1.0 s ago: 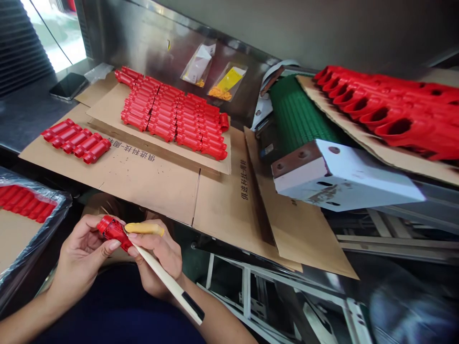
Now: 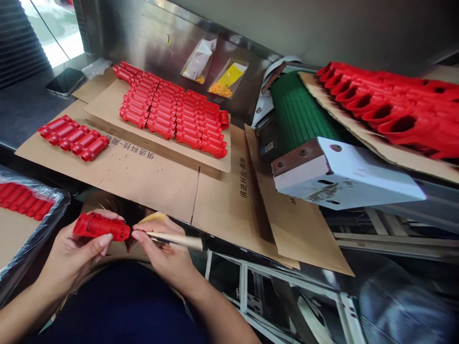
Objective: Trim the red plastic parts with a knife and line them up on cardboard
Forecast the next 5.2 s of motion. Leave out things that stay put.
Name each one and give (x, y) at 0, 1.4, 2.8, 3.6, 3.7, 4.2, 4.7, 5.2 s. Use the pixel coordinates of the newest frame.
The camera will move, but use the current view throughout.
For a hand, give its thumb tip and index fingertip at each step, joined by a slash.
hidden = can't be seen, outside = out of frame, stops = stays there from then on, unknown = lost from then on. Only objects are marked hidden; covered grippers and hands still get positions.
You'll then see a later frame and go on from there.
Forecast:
cream utility knife: (171, 239) (166, 280) (168, 263) (172, 267) (172, 271) (170, 270) (171, 271) (169, 297)
left hand: (113, 233)/(112, 216) (108, 222)/(104, 211) (100, 225)/(95, 201) (102, 225)/(102, 201) (104, 225)/(102, 201) (105, 227)/(101, 203) (104, 228)/(101, 203) (104, 228)/(106, 206)
right hand: (135, 233)/(132, 232) (132, 249)/(124, 241) (132, 244)/(126, 235) (136, 249)/(130, 238) (135, 251)/(128, 241) (133, 251)/(128, 240) (133, 252)/(128, 241) (143, 254)/(132, 245)

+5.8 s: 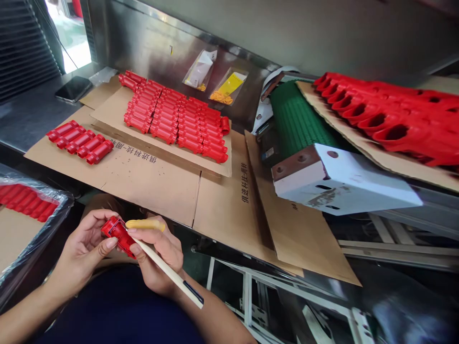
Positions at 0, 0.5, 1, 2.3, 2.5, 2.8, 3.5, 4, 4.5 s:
cream utility knife: (166, 269) (168, 270) (173, 270) (182, 250) (185, 243) (197, 250) (176, 270) (194, 254) (204, 252)
red plastic tube part: (120, 236) (120, 237) (120, 236) (118, 235) (119, 236) (118, 233) (124, 236) (123, 232) (118, 202)
left hand: (116, 235)/(115, 216) (119, 233)/(116, 217) (119, 235)/(115, 218) (110, 229)/(110, 211) (111, 226)/(115, 210) (109, 221)/(115, 208) (118, 231)/(119, 211) (116, 225)/(121, 207) (120, 155)/(121, 154)
right hand: (136, 247)/(127, 233) (135, 246)/(128, 233) (139, 242)/(132, 235) (151, 240)/(146, 231) (161, 244)/(155, 233) (181, 259)/(167, 253) (137, 249)/(132, 238) (163, 241)/(158, 230) (174, 231)/(167, 224)

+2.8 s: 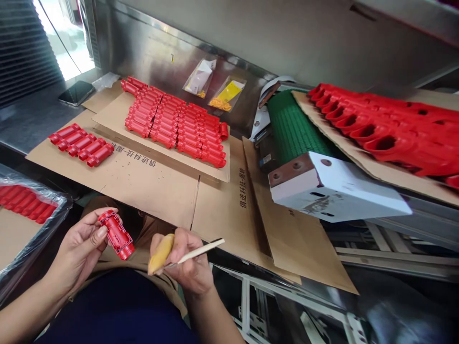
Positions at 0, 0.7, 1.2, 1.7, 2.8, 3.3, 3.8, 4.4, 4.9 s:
cream utility knife: (194, 254) (173, 274) (191, 258) (201, 256) (219, 217) (186, 233) (183, 258) (186, 299) (175, 293)
red plastic tube part: (116, 235) (123, 239) (122, 234) (117, 204) (110, 158) stops
red plastic tube part: (131, 88) (131, 88) (131, 88) (131, 88) (133, 168) (134, 228) (133, 227) (115, 222) (119, 226)
left hand: (108, 224)/(114, 210) (117, 233)/(118, 213) (115, 227)/(120, 210) (121, 158)/(121, 157) unknown
right hand: (178, 262)/(165, 256) (135, 252)/(130, 241) (161, 244)/(156, 233) (172, 234)/(165, 227) (209, 201)/(191, 206) (153, 225)/(156, 226) (151, 232)/(149, 243) (133, 277)/(135, 249) (131, 269)/(126, 250)

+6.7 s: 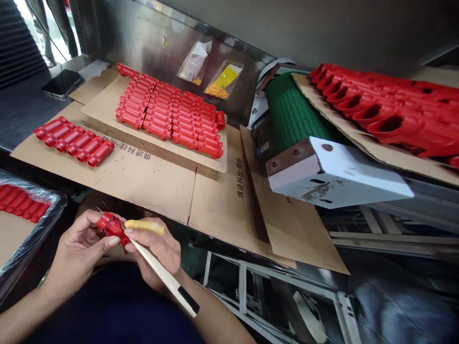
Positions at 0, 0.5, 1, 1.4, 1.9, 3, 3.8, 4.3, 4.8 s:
cream utility knife: (162, 274) (162, 277) (165, 279) (163, 277) (193, 236) (170, 275) (172, 276) (177, 272) (182, 254)
red plastic tube part: (115, 230) (117, 230) (116, 231) (117, 232) (122, 237) (103, 230) (101, 230) (105, 229) (110, 231)
left hand: (120, 232)/(114, 227) (123, 234)/(116, 230) (121, 233)/(116, 228) (123, 235)/(115, 231) (118, 233)/(110, 215) (114, 231)/(113, 220) (105, 232)/(107, 220) (112, 230)/(112, 220) (114, 232)/(112, 227)
right hand: (130, 246)/(123, 232) (131, 245)/(125, 234) (132, 248)/(125, 237) (131, 245)/(126, 235) (167, 235)/(156, 229) (130, 251)/(124, 240) (133, 251)/(128, 243) (136, 249)/(132, 241) (140, 241)/(137, 233)

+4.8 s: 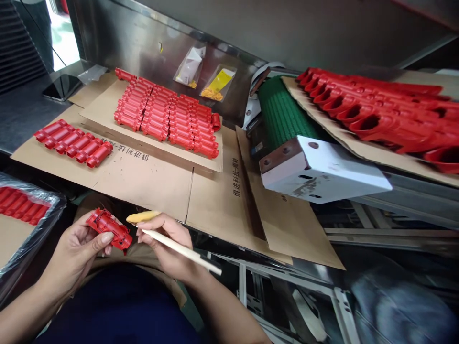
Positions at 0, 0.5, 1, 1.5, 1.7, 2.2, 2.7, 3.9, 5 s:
cream utility knife: (179, 249) (175, 262) (160, 295) (166, 222) (159, 224) (178, 255) (161, 266) (163, 271) (182, 236)
left hand: (114, 230)/(111, 226) (109, 226)/(110, 215) (111, 223)/(104, 207) (118, 239)/(104, 211) (113, 244)/(106, 223) (103, 224)/(98, 204) (112, 232)/(107, 212) (117, 234)/(109, 218) (106, 228)/(104, 211)
right hand: (139, 238)/(136, 230) (135, 247)/(131, 237) (133, 254)/(117, 246) (143, 221)/(139, 219) (142, 220)/(137, 219) (140, 240)/(136, 232) (127, 244)/(120, 232) (127, 244)/(120, 235) (154, 234)/(150, 228)

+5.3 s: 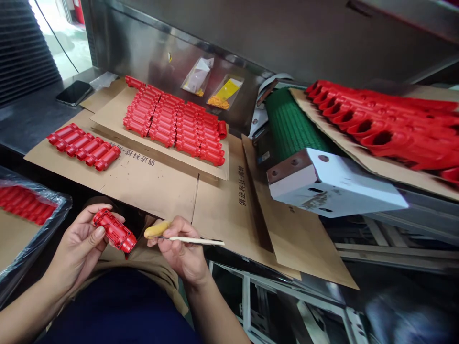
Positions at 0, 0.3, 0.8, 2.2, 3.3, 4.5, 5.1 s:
cream utility knife: (189, 241) (201, 250) (195, 235) (216, 212) (178, 269) (175, 289) (197, 265)
red plastic tube part: (115, 231) (118, 229) (66, 128) (58, 129) stops
red plastic tube part: (136, 83) (136, 83) (136, 83) (126, 99) (126, 233) (116, 229) (114, 226)
left hand: (107, 223)/(109, 208) (110, 218)/(111, 203) (79, 138)/(79, 123) (123, 103)/(125, 105) (121, 218)/(115, 215) (114, 225)/(116, 208) (112, 220)/(116, 204)
right hand: (174, 244)/(163, 238) (170, 220)/(167, 217) (162, 214)/(159, 213) (190, 192)/(178, 199) (134, 246)/(134, 253) (134, 269)/(128, 258) (159, 237)/(159, 229)

